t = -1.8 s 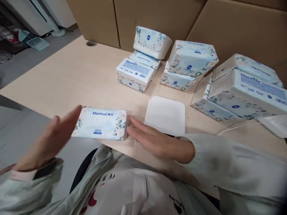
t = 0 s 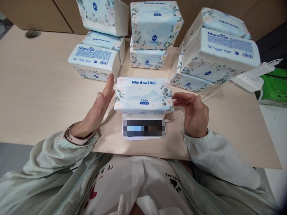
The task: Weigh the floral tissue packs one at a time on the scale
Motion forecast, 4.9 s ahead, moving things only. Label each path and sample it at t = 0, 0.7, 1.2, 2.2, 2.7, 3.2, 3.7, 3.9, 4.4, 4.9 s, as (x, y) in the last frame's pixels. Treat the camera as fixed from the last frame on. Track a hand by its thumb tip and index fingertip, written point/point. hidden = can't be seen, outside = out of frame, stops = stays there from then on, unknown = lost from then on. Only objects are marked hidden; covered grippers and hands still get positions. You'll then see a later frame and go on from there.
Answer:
floral tissue pack: (144, 95) (144, 95) (144, 95) (71, 33) (76, 34) stops
floral tissue pack: (221, 56) (221, 56) (221, 56) (221, 56) (221, 56) (186, 64) (151, 89) stops
right hand: (195, 93)/(174, 95) (198, 94)/(175, 96) (194, 97)/(173, 97) (105, 75)/(96, 41) (279, 74)/(267, 65) (208, 110)/(230, 74) (198, 107)/(187, 99) (204, 106)/(191, 99) (201, 111)/(194, 98) (199, 113)/(186, 98)

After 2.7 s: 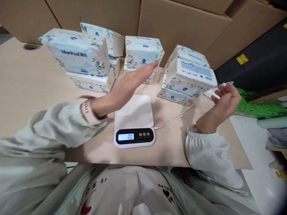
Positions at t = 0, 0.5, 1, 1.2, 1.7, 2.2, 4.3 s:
floral tissue pack: (191, 76) (167, 82) (142, 100) (142, 100) (142, 100) (142, 100) (78, 96)
right hand: (227, 92)/(220, 86) (185, 117)/(196, 91) (179, 115)/(170, 109) (183, 114)/(174, 109) (182, 118)/(176, 108) (180, 120)/(170, 108) (94, 109)/(100, 105)

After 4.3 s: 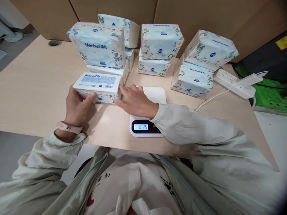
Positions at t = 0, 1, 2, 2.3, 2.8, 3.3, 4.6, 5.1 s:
floral tissue pack: (98, 87) (107, 79) stops
floral tissue pack: (193, 79) (195, 78) (153, 90) (153, 90) (153, 90) (153, 90) (88, 62) (88, 61)
left hand: (93, 92)/(86, 82) (198, 47)/(205, 66) (115, 95)/(131, 83) (114, 99)/(128, 84) (115, 100)/(129, 86) (119, 98)/(132, 85) (66, 58)/(72, 47) (146, 14)/(159, 17)
right hand: (112, 99)/(116, 96) (221, 80)/(206, 75) (187, 107)/(184, 90) (187, 107)/(184, 91) (184, 108)/(181, 93) (186, 109)/(181, 93) (105, 74)/(112, 63) unknown

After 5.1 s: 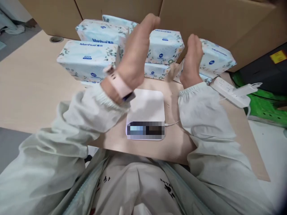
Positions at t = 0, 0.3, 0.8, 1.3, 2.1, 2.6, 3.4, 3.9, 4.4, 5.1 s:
floral tissue pack: (165, 47) (159, 68) (151, 96) (151, 94) (151, 94) (151, 94) (187, 91) (175, 92) stops
floral tissue pack: (157, 70) (157, 70) (157, 70) (157, 70) (157, 70) (157, 70) (157, 70) (158, 69) (161, 66) (151, 95)

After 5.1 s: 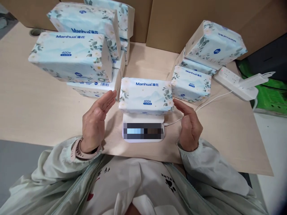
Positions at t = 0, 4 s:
floral tissue pack: (215, 44) (147, 96)
left hand: (100, 104)/(111, 93) (118, 119)/(125, 98)
right hand: (181, 117)/(176, 101) (162, 121)/(164, 98)

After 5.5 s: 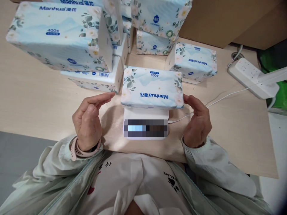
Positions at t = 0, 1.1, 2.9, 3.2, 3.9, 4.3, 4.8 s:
floral tissue pack: (193, 62) (193, 62) (190, 64) (200, 73) (155, 96) stops
left hand: (90, 99)/(107, 97) (89, 101)/(104, 98) (189, 43)/(187, 52) (150, 84)/(154, 61) (94, 98)/(111, 102) (102, 100)/(115, 105) (102, 100)/(114, 103)
right hand: (198, 118)/(185, 94) (194, 118)/(184, 97) (210, 59)/(198, 63) (227, 100)/(236, 60) (198, 112)/(186, 103) (195, 113)/(184, 102) (195, 113)/(184, 101)

